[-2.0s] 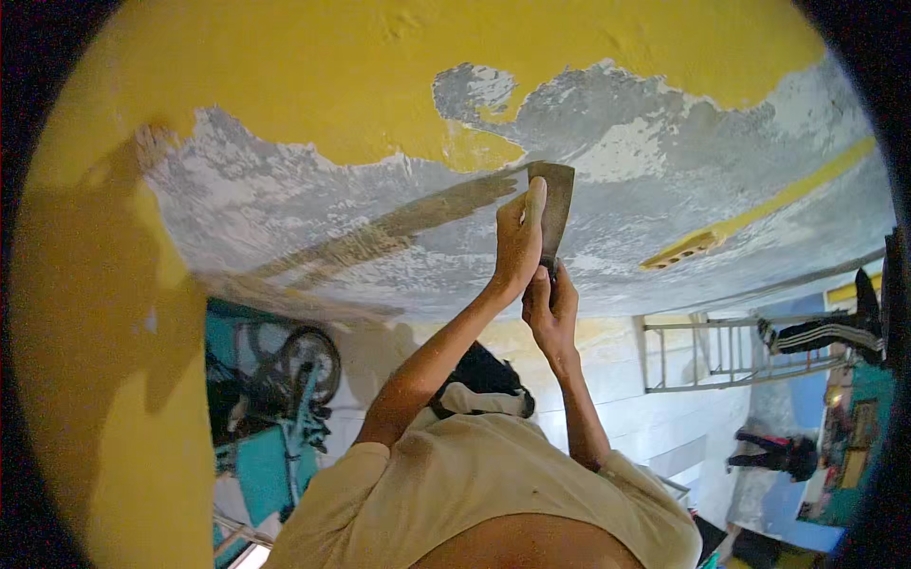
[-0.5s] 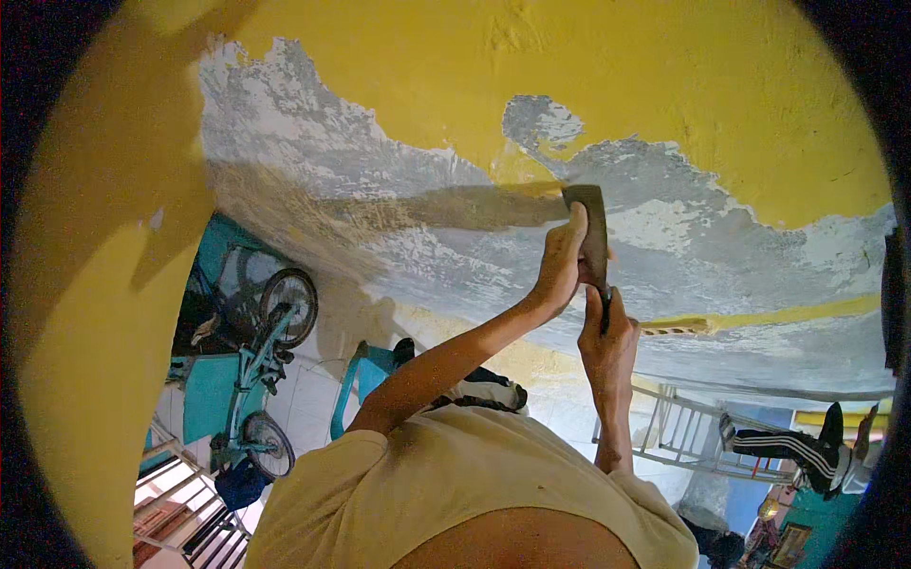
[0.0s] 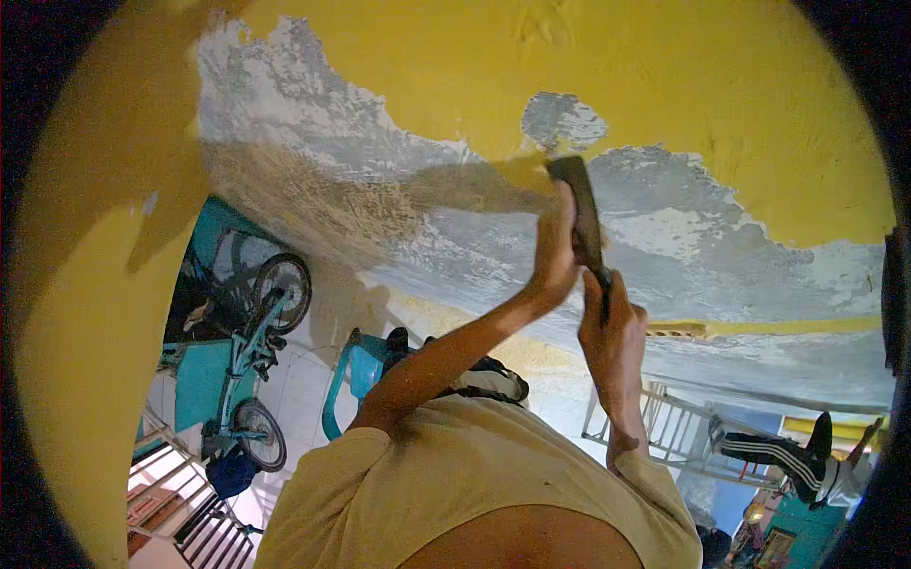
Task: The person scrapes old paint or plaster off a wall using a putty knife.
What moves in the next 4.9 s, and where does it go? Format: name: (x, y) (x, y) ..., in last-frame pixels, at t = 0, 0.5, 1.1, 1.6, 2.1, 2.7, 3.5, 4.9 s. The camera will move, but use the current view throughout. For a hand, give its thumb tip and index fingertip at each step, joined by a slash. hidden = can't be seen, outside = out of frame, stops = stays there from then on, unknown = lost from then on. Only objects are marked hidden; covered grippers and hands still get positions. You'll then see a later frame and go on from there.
metal putty knife with black handle: (587, 233) (585, 236) (595, 253) (612, 272) (604, 267) (597, 257) (601, 261) (572, 277)
left hand: (560, 193)/(593, 223) (585, 214)/(585, 214) (572, 210)/(599, 236) (593, 218)/(600, 258) (593, 217)/(596, 253) (596, 238)/(595, 223) (581, 214)/(593, 249) (571, 216)/(573, 248)
right hand: (593, 287)/(601, 291) (579, 289)/(589, 291) (597, 310)/(606, 315) (606, 314)/(614, 322) (604, 312)/(610, 321) (599, 309)/(607, 318) (593, 304)/(601, 315) (563, 318)/(563, 331)

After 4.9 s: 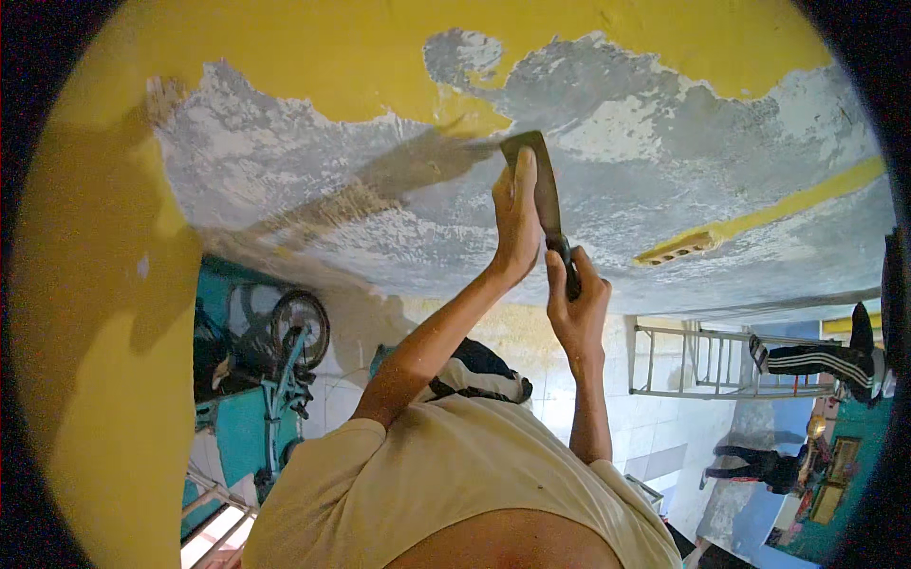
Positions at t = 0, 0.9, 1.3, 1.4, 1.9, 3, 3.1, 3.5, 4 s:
metal putty knife with black handle: (548, 211) (562, 181) (565, 185) (570, 190) (559, 180) (567, 194) (562, 192) (566, 187) (561, 181)
left hand: (523, 149)/(540, 183) (512, 117)/(555, 143) (512, 123)/(551, 154) (523, 130)/(558, 163) (509, 127)/(547, 157) (524, 139)/(551, 182) (519, 137)/(554, 175) (533, 140)/(556, 177) (520, 135)/(537, 180)
right hand: (552, 256)/(558, 270) (569, 233)/(584, 244) (577, 240)/(590, 248) (581, 248)/(592, 254) (574, 233)/(588, 237) (575, 248)/(586, 250) (573, 245)/(584, 249) (579, 241)/(595, 250) (569, 229)/(583, 242)

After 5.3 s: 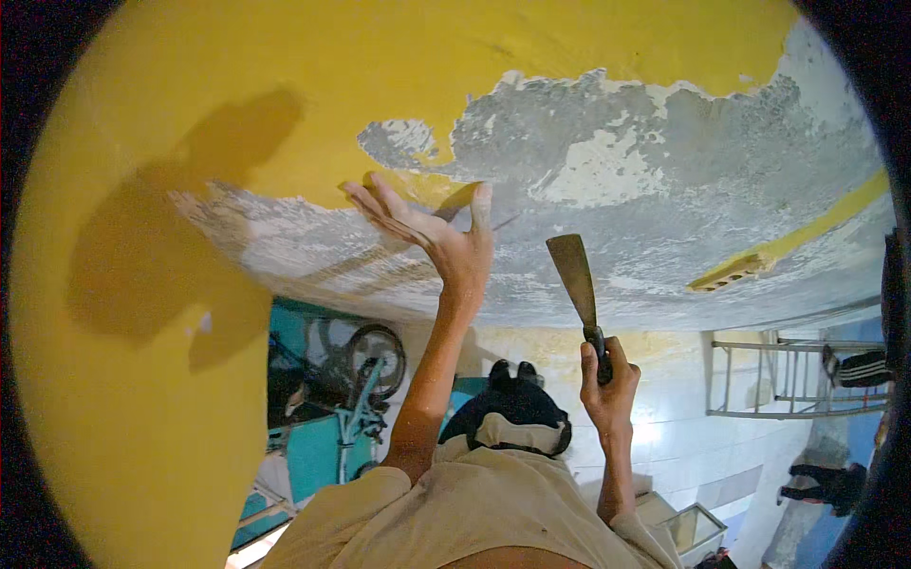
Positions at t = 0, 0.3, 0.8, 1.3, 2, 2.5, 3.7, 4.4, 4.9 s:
metal putty knife with black handle: (584, 303) (557, 306) (544, 241) (567, 254) (542, 241) (542, 234) (529, 235) (540, 237) (521, 231)
left hand: (466, 187)/(378, 174) (453, 257)/(416, 223) (493, 218)/(537, 226) (518, 207)/(568, 222) (491, 203)/(537, 219) (486, 202)/(535, 210) (478, 192)/(515, 210) (473, 190)/(516, 213) (452, 192)/(485, 213)
right hand: (585, 350)/(591, 359) (574, 351)/(582, 353) (565, 303)/(572, 271) (580, 317)/(589, 289) (562, 295)/(564, 269) (559, 296)/(563, 262) (553, 296)/(554, 263) (551, 288)/(556, 261) (544, 289)/(543, 263)

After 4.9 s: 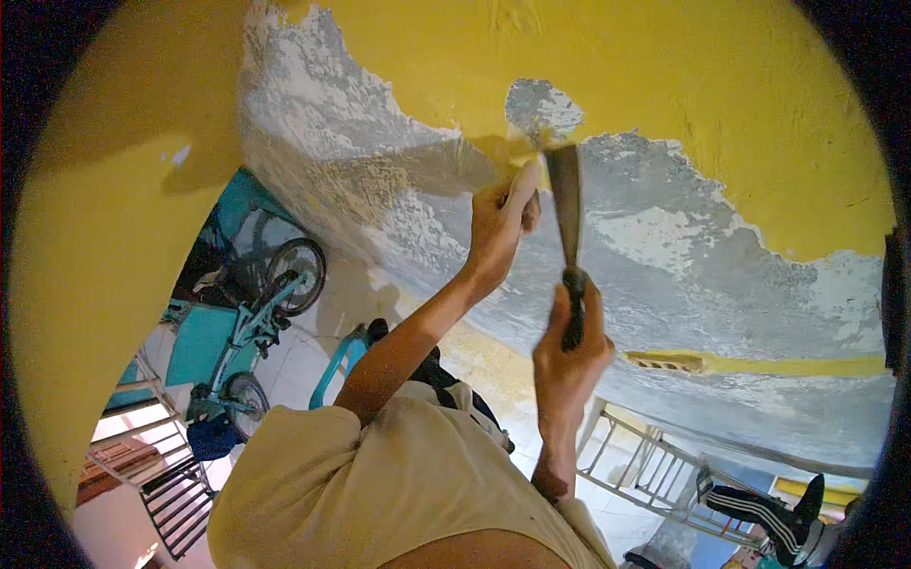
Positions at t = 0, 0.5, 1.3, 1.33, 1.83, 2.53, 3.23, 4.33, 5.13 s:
metal putty knife with black handle: (569, 242) (578, 254) (589, 278) (591, 279) (575, 257) (571, 257) (544, 356) (553, 252) (577, 240)
left hand: (531, 173)/(539, 207) (554, 176)/(564, 206) (563, 200)/(569, 233) (567, 205)/(571, 241) (556, 197)/(566, 220) (555, 189)/(566, 222) (559, 245)/(571, 207) (558, 182)/(561, 219) (557, 166)/(579, 210)
right hand: (560, 298)/(571, 277) (569, 307)/(582, 288) (580, 319)/(593, 300) (582, 322)/(594, 303) (571, 308)/(586, 288) (566, 306)/(576, 292) (533, 383)/(532, 394) (537, 298)/(562, 278) (557, 296)/(582, 271)

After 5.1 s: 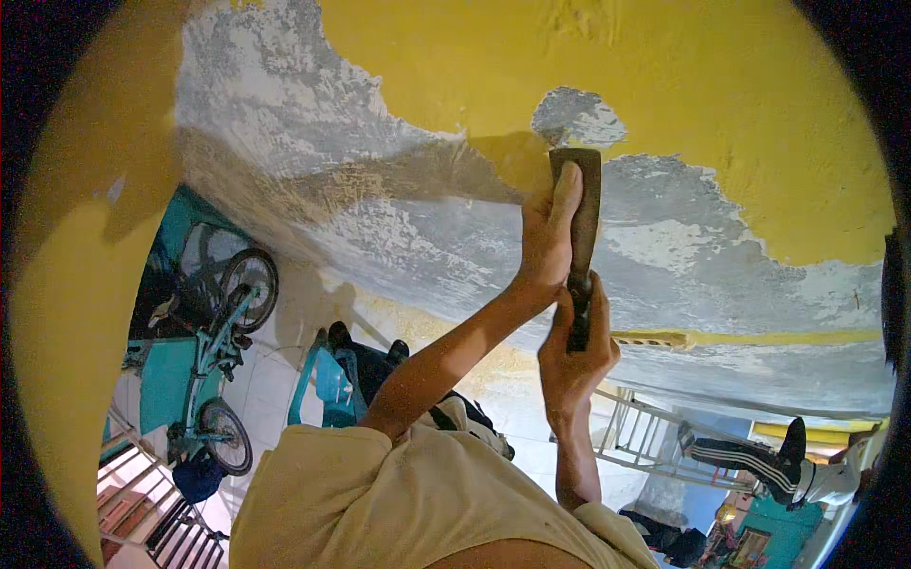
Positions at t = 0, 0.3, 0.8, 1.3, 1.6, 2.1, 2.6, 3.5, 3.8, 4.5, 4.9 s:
metal putty knife with black handle: (582, 245) (579, 233) (572, 248) (570, 220) (582, 214) (597, 239) (597, 235) (584, 208) (585, 212) (564, 240) (584, 246)
left hand: (561, 169)/(581, 212) (552, 151)/(577, 202) (550, 165)/(565, 210) (536, 135)/(566, 172) (544, 118)/(570, 163) (568, 150)/(584, 198) (581, 158)/(585, 202) (561, 148)/(563, 178) (559, 153)/(566, 172) (533, 153)/(552, 190) (555, 165)/(565, 200)
right hand: (563, 301)/(587, 274) (568, 294)/(591, 264) (562, 299)/(581, 269) (563, 285)/(579, 260) (569, 281)/(589, 253) (593, 298)/(613, 271) (602, 299)/(622, 268) (596, 281)/(609, 242) (582, 289)/(599, 253) (550, 307)/(568, 281) (570, 309)/(590, 280)

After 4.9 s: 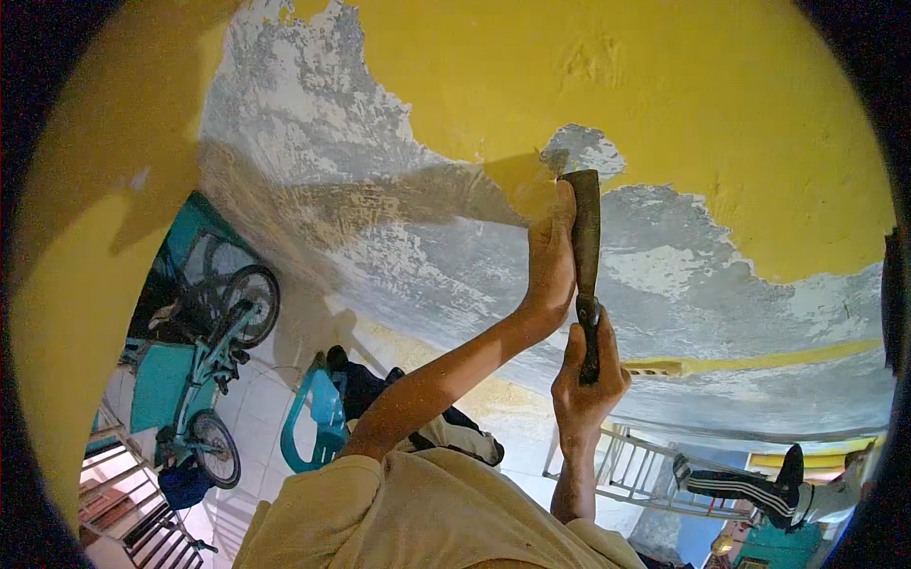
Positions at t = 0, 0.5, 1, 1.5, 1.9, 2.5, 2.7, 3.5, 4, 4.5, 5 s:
metal putty knife with black handle: (587, 272) (596, 267) (586, 256) (611, 271) (613, 274) (575, 248) (580, 268) (550, 252) (548, 268) (544, 265) (542, 275)
left hand: (562, 197)/(570, 230) (573, 200)/(576, 228) (568, 194)/(567, 225) (597, 219)/(587, 243) (600, 221)/(595, 250) (561, 193)/(573, 228) (568, 218)/(564, 242) (539, 173)/(546, 227) (545, 193)/(548, 240) (542, 192)/(544, 236) (538, 203)/(529, 249)
right hand: (572, 331)/(591, 303) (587, 329)/(606, 301) (587, 319)/(608, 286) (609, 334)/(627, 298) (612, 337)/(630, 303) (589, 321)/(603, 280) (585, 329)/(601, 290) (524, 313)/(549, 289) (521, 323)/(539, 302) (516, 321)/(536, 301) (509, 328)/(525, 308)

